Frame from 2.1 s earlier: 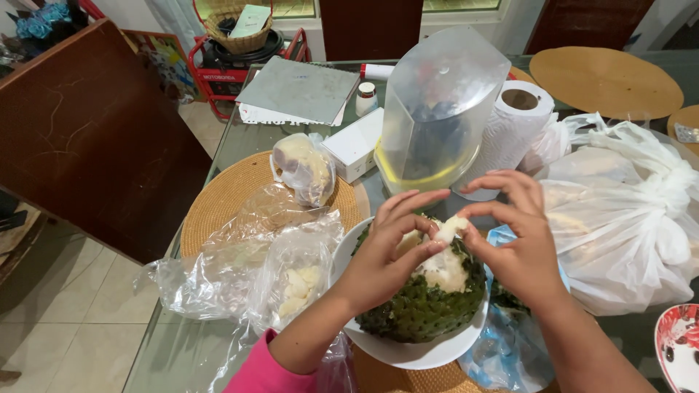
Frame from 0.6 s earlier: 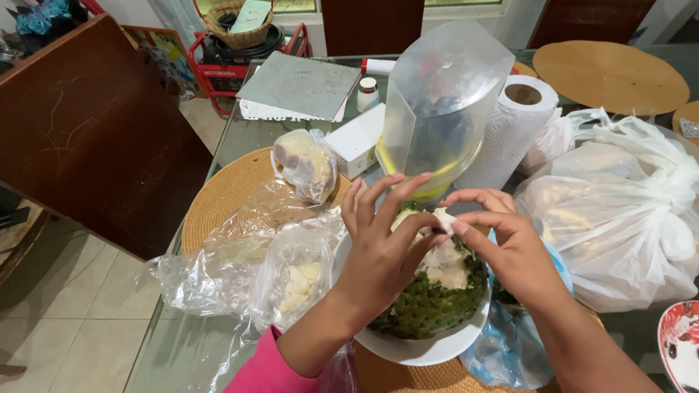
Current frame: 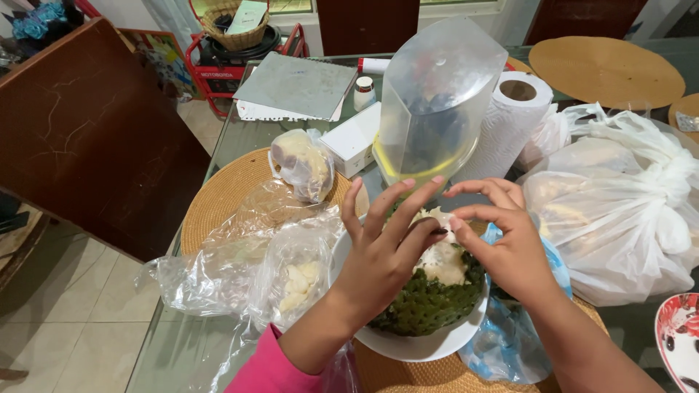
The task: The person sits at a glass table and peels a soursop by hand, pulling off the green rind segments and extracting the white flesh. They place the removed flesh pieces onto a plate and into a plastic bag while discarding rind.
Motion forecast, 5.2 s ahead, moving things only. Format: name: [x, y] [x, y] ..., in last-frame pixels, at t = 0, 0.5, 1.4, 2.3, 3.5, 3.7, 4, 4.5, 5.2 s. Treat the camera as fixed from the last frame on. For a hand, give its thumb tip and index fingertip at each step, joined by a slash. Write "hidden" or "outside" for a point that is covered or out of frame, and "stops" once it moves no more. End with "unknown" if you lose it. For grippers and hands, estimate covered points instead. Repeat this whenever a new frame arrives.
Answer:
left hand: [441, 236]/[429, 226] [429, 228]/[421, 215] [415, 215]/[407, 201] [258, 231]/[265, 207] outside outside outside outside [558, 323]/[562, 295]
right hand: [452, 227]/[451, 222] [451, 228]/[450, 224] [450, 228]/[445, 222] [315, 259]/[309, 232] outside outside outside outside [643, 351]/[655, 327]

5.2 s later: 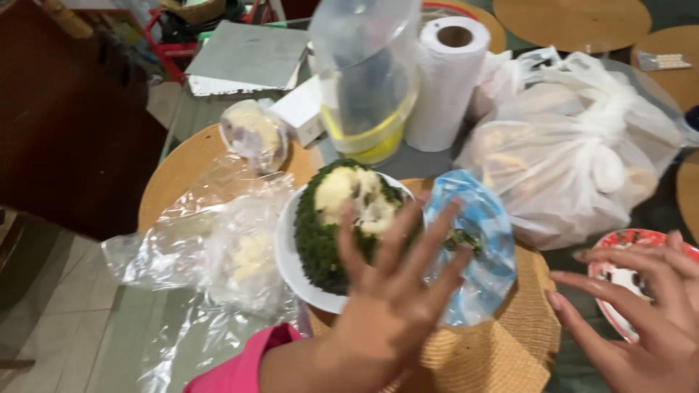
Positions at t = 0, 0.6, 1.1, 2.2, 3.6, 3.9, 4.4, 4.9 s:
white soursop flesh piece: hidden hidden hidden [382, 192] [376, 182] [387, 174] [382, 166] [381, 169]
left hand: [457, 276]/[460, 248] [328, 205]/[331, 179] [332, 219]/[346, 172] [374, 206]/[367, 191] [368, 195]/[369, 186] [373, 199]/[369, 192] [368, 184]/[353, 155] [371, 187]/[361, 172]
right hand: [557, 297]/[564, 274] [384, 203]/[375, 181] [372, 200]/[364, 180] [394, 203]/[391, 184] [388, 189]/[377, 172] [406, 172]/[398, 156] [400, 179]/[399, 165] [394, 185]/[390, 174]

